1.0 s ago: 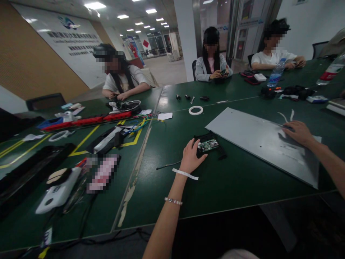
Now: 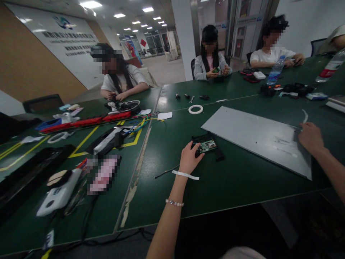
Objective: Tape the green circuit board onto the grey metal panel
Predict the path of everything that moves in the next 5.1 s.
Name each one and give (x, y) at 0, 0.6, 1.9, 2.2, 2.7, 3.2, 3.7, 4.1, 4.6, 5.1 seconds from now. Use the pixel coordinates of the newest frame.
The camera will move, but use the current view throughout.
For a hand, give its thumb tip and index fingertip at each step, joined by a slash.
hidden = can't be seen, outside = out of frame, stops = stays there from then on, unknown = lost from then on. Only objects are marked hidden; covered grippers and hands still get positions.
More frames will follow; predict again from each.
grey metal panel: (257, 136) (251, 134) (231, 139) (230, 139) (229, 139) (229, 139) (228, 145) stops
green circuit board in black bracket: (206, 146) (206, 148) (211, 148) (210, 145) (211, 142) (211, 142) (211, 150) (211, 150) (216, 151) (219, 146)
white tape strip: (296, 128) (289, 125) (262, 127) (263, 128) (262, 127) (262, 126) (262, 125) (269, 123) (261, 124) (261, 123)
white tape strip: (306, 116) (289, 114) (261, 117) (262, 117) (261, 117) (261, 116) (264, 115) (276, 115) (266, 115) (268, 115)
white tape strip: (185, 175) (184, 175) (186, 176) (186, 176) (181, 165) (176, 157) (175, 165) (177, 166) (180, 167) (187, 167)
left hand: (203, 154)/(200, 143) (202, 155)/(200, 145) (205, 157)/(205, 145) (203, 153)/(205, 143) (195, 141)/(187, 133) (184, 137)/(179, 133) (195, 144)/(188, 130) (204, 161)/(203, 140) (204, 157)/(207, 141) (208, 149)/(205, 138)
right hand: (302, 131)/(299, 126) (293, 128)/(285, 123) (269, 131)/(260, 127) (268, 132)/(259, 128) (268, 131)/(259, 128) (268, 131)/(259, 127) (267, 130)/(261, 125) (271, 128)/(268, 122) (264, 130)/(260, 126) (265, 129)/(260, 126)

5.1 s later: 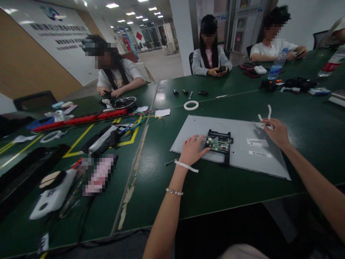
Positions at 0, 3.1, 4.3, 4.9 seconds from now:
white tape strip: (262, 120) (252, 122) (249, 120) (249, 116)
white tape strip: (270, 112) (259, 112) (255, 110) (258, 107)
white tape strip: (186, 166) (181, 161) hidden (172, 161)
left hand: (208, 148)/(204, 136) (211, 162)/(210, 136) unknown
right hand: (266, 127)/(261, 123) (258, 126)/(255, 120) (253, 123)/(250, 117) (256, 120)/(253, 113)

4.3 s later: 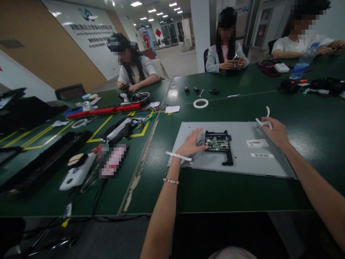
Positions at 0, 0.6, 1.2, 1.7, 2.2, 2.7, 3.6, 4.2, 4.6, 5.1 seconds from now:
grey metal panel: (233, 147) (232, 147) (225, 148) stops
white tape strip: (260, 122) (261, 118) (256, 118) (253, 120) (253, 122) (232, 132) (223, 139) (227, 134) (223, 135) (228, 147)
white tape strip: (268, 112) (272, 109) (266, 109) (263, 110) (261, 111) (236, 121) (231, 127) (233, 124) (230, 126) (231, 136)
white tape strip: hidden (176, 157) (185, 160) (185, 160) (186, 161) (187, 162) (193, 161) (201, 150) (197, 154) (202, 175)
right hand: (264, 126)/(262, 119) (268, 123)/(266, 116) (264, 122)/(261, 116) (262, 123)/(259, 117) (258, 125)/(257, 118) (238, 141)/(235, 128) (234, 144)/(230, 135) (237, 138)/(232, 137) (235, 141)/(230, 139) (240, 148)/(235, 148)

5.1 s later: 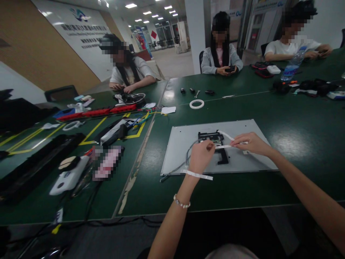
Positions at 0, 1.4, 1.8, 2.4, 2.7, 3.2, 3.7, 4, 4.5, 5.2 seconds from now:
white tape strip: (226, 135) (224, 143) (224, 143) (222, 144) (221, 143) (230, 134) (223, 135) (224, 137) (221, 131) (217, 134)
white tape strip: (198, 175) (209, 183) (211, 183) (209, 181) (207, 181) (202, 181) (195, 165) (197, 154) (198, 145) (202, 144)
left hand: (213, 147)/(215, 146) (220, 155)/(221, 157) (219, 154)/(220, 157) (219, 154)/(216, 154) (217, 154)/(213, 153) (212, 155)/(211, 156) (213, 136)/(210, 133) (219, 135)/(220, 136) (211, 126)/(213, 130) (209, 128)/(208, 131)
right hand: (235, 147)/(230, 147) (234, 153)/(231, 156) (235, 153)/(232, 156) (229, 151)/(232, 153) (230, 151)/(231, 153) (238, 144)/(239, 145) (233, 143)/(231, 147) (231, 143)/(228, 146) (231, 135)/(228, 134) (227, 141)/(222, 139)

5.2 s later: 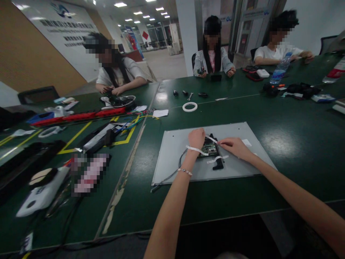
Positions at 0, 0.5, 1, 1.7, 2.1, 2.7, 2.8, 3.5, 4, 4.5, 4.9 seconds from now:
white tape strip: (197, 150) (196, 148) (193, 149) (191, 155) (189, 157) (191, 158) (191, 159) (184, 158) (179, 161) (180, 151) (181, 151)
left hand: (203, 132)/(203, 135) (203, 133)/(203, 130) (202, 129)/(204, 129) (203, 135)/(208, 133) (206, 140)/(210, 138) (206, 140)/(209, 138) (206, 140)/(209, 137) (193, 134)/(193, 128) (190, 134)/(191, 131) (184, 134)/(183, 129) (172, 144)/(173, 140)
right hand: (222, 146)/(217, 144) (222, 147)/(218, 147) (224, 143)/(219, 143) (223, 142)/(218, 142) (222, 146)/(217, 146) (226, 158)/(218, 148) (226, 159)/(218, 149) (231, 146)/(224, 138) (196, 163)/(184, 159) (197, 157)/(195, 156) (196, 158)/(194, 157)

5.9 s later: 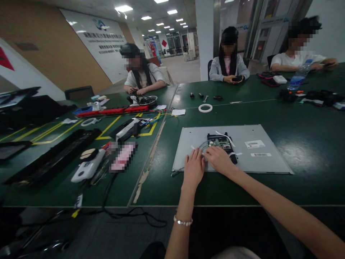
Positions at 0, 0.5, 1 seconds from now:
left hand: (203, 159)/(203, 151) (199, 157)/(198, 149) (200, 156)/(196, 149)
right hand: (208, 157)/(206, 157) (205, 182)/(201, 163) (211, 176)/(206, 167)

